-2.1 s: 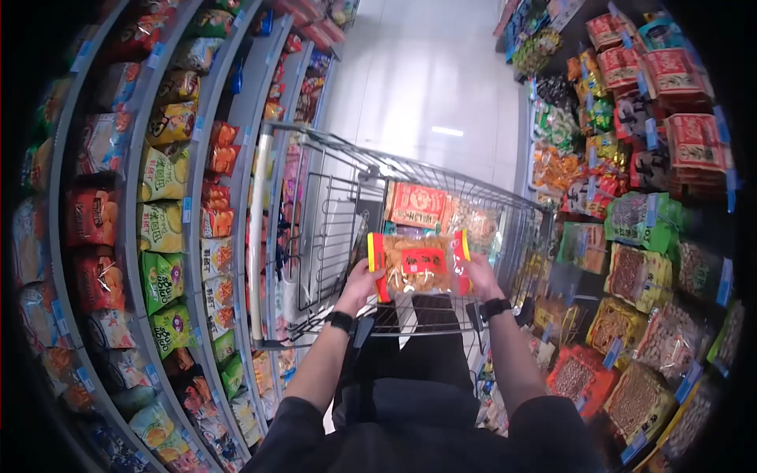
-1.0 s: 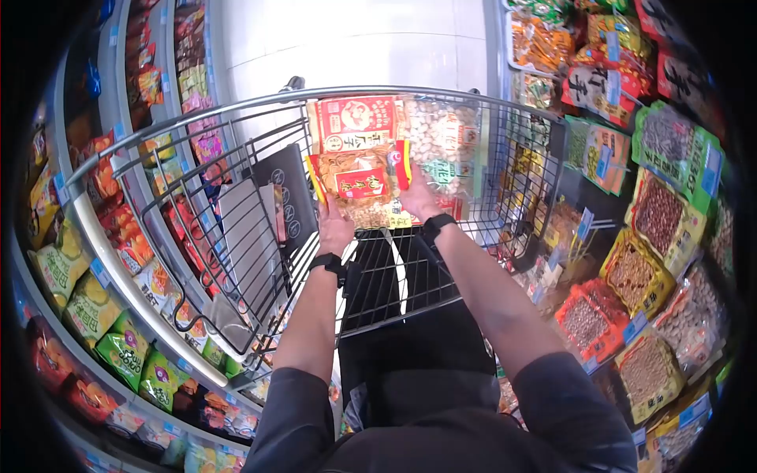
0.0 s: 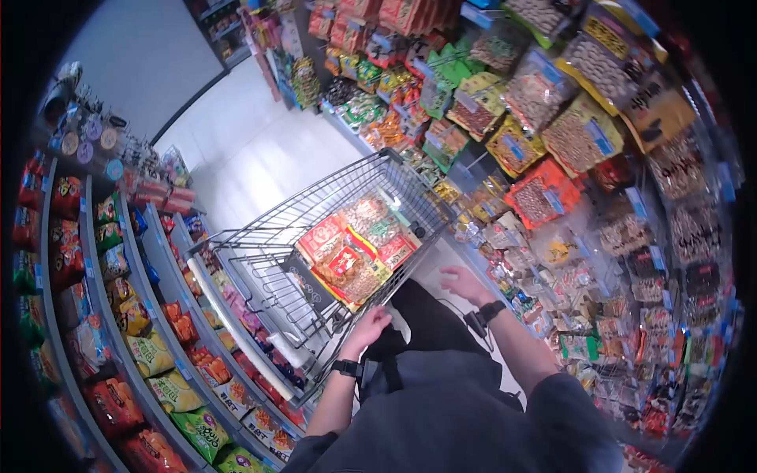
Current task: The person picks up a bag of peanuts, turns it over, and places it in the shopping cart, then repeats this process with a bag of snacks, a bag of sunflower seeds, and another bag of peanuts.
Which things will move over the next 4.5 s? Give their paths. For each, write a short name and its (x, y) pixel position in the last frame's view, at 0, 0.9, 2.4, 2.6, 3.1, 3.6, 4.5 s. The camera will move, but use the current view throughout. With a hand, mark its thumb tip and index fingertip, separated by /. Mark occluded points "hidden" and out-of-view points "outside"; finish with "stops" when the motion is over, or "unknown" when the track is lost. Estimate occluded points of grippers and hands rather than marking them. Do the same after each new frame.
clear bag of pale sunflower seeds: (583, 220) (583, 220) (589, 241) (584, 241) (564, 270) (554, 286) (557, 306)
left hand: (390, 317)/(385, 307) (565, 336)/(556, 325) (638, 248)/(637, 242) (633, 261)/(632, 253) (618, 305)/(616, 298) (604, 323)/(601, 311) (605, 331)/(601, 324)
right hand: (441, 282)/(441, 272) (579, 326)/(575, 320) (642, 273)/(640, 271) (639, 285)/(637, 280) (630, 321)/(629, 309) (612, 333)/(606, 323) (610, 357)/(610, 342)

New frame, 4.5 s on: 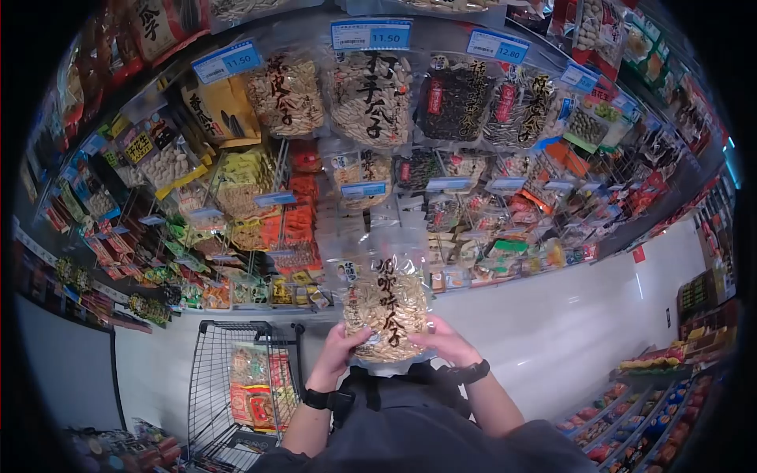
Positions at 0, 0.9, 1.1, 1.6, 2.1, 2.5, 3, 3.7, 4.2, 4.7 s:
clear bag of pale sunflower seeds: (386, 302) (391, 307) (391, 313) (371, 311) (381, 313) (390, 303) (408, 323) (389, 307) (377, 297) (378, 303)
left hand: (367, 330)/(370, 319) (391, 365)/(359, 313) (389, 369)/(367, 315) (331, 330)/(351, 319) (363, 344)/(361, 325) (368, 333)/(344, 302) (395, 358)/(383, 312) (346, 343)/(352, 322) (354, 334)/(350, 315) (351, 335)/(345, 316)
right hand: (411, 336)/(403, 318) (394, 330)/(373, 321) (393, 334)/(374, 318) (416, 329)/(409, 312) (416, 324)/(402, 316) (436, 311)/(411, 308) (414, 335)/(395, 326) (427, 314)/(413, 300) (425, 313)/(418, 300) (420, 321)/(415, 303)

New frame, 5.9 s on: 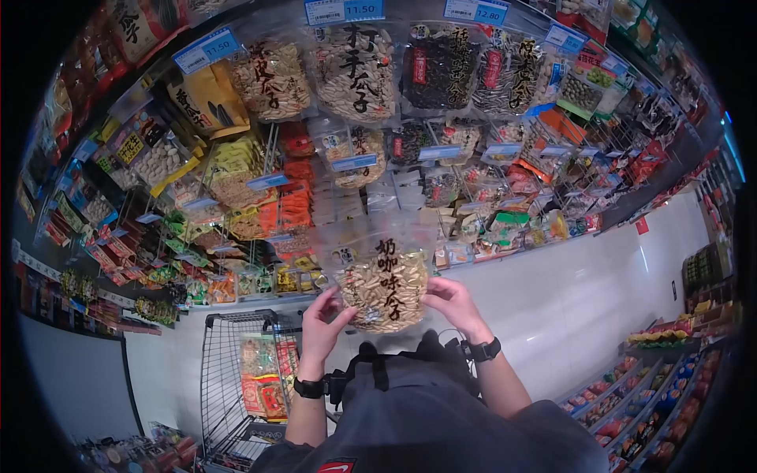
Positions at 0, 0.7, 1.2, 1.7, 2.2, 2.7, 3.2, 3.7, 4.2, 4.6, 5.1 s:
clear bag of pale sunflower seeds: (382, 279) (396, 295) (380, 299) (368, 276) (397, 275) (408, 297) (358, 316) (290, 365) (277, 393) (276, 379) (290, 385)
left hand: (351, 311)/(343, 289) (338, 298)/(357, 290) (304, 297)/(322, 292) (308, 316)/(304, 293) (372, 311)/(364, 295) (417, 329)/(403, 314) (348, 404)/(328, 391) outside/(272, 466) outside/(258, 467) (227, 434)/(232, 434) (246, 414)/(247, 415)
right hand: (423, 300)/(418, 281) (446, 273)/(430, 273) (405, 290)/(395, 282) (388, 305)/(396, 282) (455, 275)/(445, 276) (471, 269)/(455, 279) (395, 319)/(383, 325) (282, 429)/(281, 433) (233, 425)/(237, 423) (215, 383)/(216, 380) (233, 381)/(233, 380)

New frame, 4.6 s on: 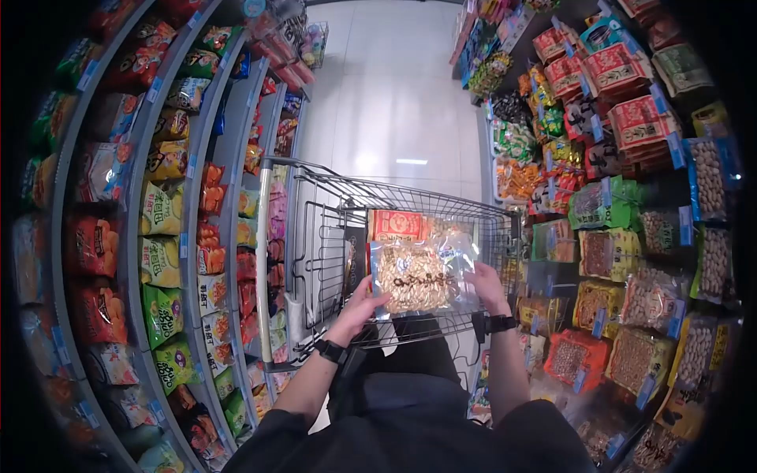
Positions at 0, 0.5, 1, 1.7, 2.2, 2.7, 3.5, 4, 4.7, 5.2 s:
clear bag of pale sunflower seeds: (423, 276) (407, 242) (399, 236) (430, 472) stops
clear bag of dark seeds with green lettering: (579, 470) (579, 470) (579, 470) (579, 470) (579, 470) (579, 470) (579, 470) (579, 470) outside outside
wire shopping cart: (384, 263) (384, 263) (384, 263) (384, 263) (384, 263) (395, 280) (406, 330) (412, 358) stops
left hand: (390, 296)/(378, 277) (386, 244)/(380, 238) (391, 235)/(377, 228) (403, 287)/(399, 283) (397, 364)/(404, 342) (378, 369)/(393, 363) (408, 386)/(402, 376) (517, 449)/(522, 443) (577, 468)/(583, 460) outside
right hand: (465, 274)/(462, 265) (436, 238)/(435, 233) (429, 228)/(429, 228) (457, 262)/(455, 262) (435, 353)/(444, 335) (420, 414)/(428, 403) (478, 471)/(481, 463) outside outside outside

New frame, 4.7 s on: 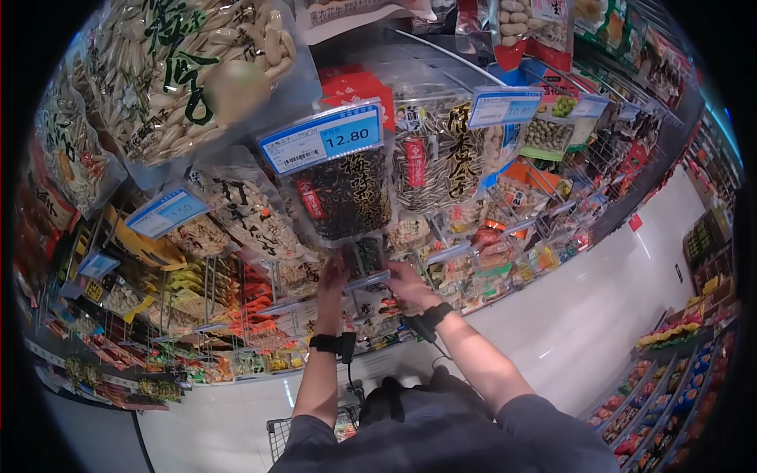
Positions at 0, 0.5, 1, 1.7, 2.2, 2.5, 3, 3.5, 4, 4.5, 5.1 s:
clear bag of dark seeds with green lettering: (365, 257) (373, 303) (377, 313) (402, 378) (410, 395) (409, 390) (401, 396) (381, 392) (396, 392) stops
left hand: (336, 270)/(333, 257) (370, 325)/(369, 318) (380, 339)/(378, 333) (392, 405)/(395, 393) (396, 424)/(397, 414) (391, 425)/(378, 409) (414, 440)/(391, 408) (387, 423)/(389, 407) (393, 425)/(383, 406) (390, 421)/(381, 412) (396, 422)/(381, 402)
right hand: (381, 275)/(382, 272) (405, 307)/(398, 306) (411, 317)/(404, 321) (417, 413)/(410, 401) (425, 430)/(415, 419) (426, 423)/(418, 412) (419, 437)/(408, 416) (426, 407)/(423, 391) (425, 420)/(417, 411) stops

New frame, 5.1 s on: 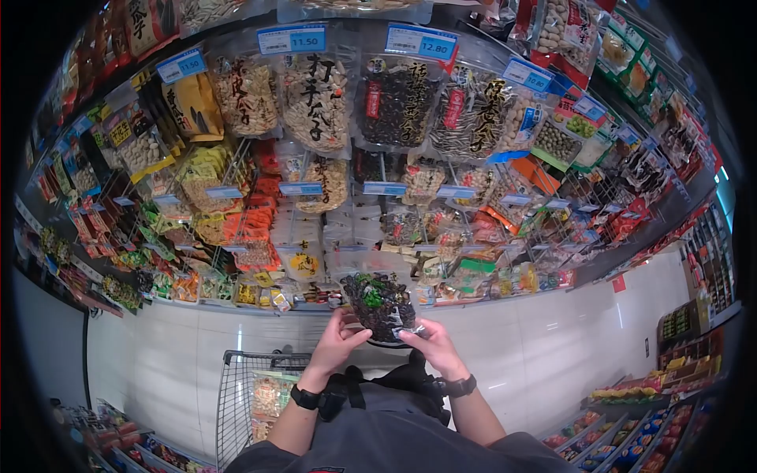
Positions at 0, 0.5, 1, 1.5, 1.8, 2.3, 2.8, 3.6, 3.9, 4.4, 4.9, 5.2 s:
clear bag of dark seeds with green lettering: (380, 302) (381, 293) (352, 312) (386, 304) (389, 302) (385, 304) (385, 305) (379, 316) (378, 308) (383, 317) (417, 298) (427, 275)
left hand: (369, 332)/(358, 311) (379, 344)/(357, 301) (367, 336)/(367, 318) (372, 333)/(365, 306) (366, 324)/(360, 302) (358, 329)/(352, 306) (362, 339)/(355, 309) (347, 327)/(350, 318) (346, 324)/(345, 312) (333, 316)/(350, 310) (364, 298)/(384, 294) (405, 294)/(402, 279)
right hand: (404, 334)/(397, 322) (401, 331)/(395, 310) (417, 313)/(409, 309) (414, 318)/(405, 313) (423, 320)/(416, 304) (422, 315)/(416, 303) (416, 329)/(416, 305) (412, 329)/(407, 319) (410, 323)/(410, 304) (419, 317)/(412, 303) (451, 291)/(436, 286) (457, 283)/(448, 276)

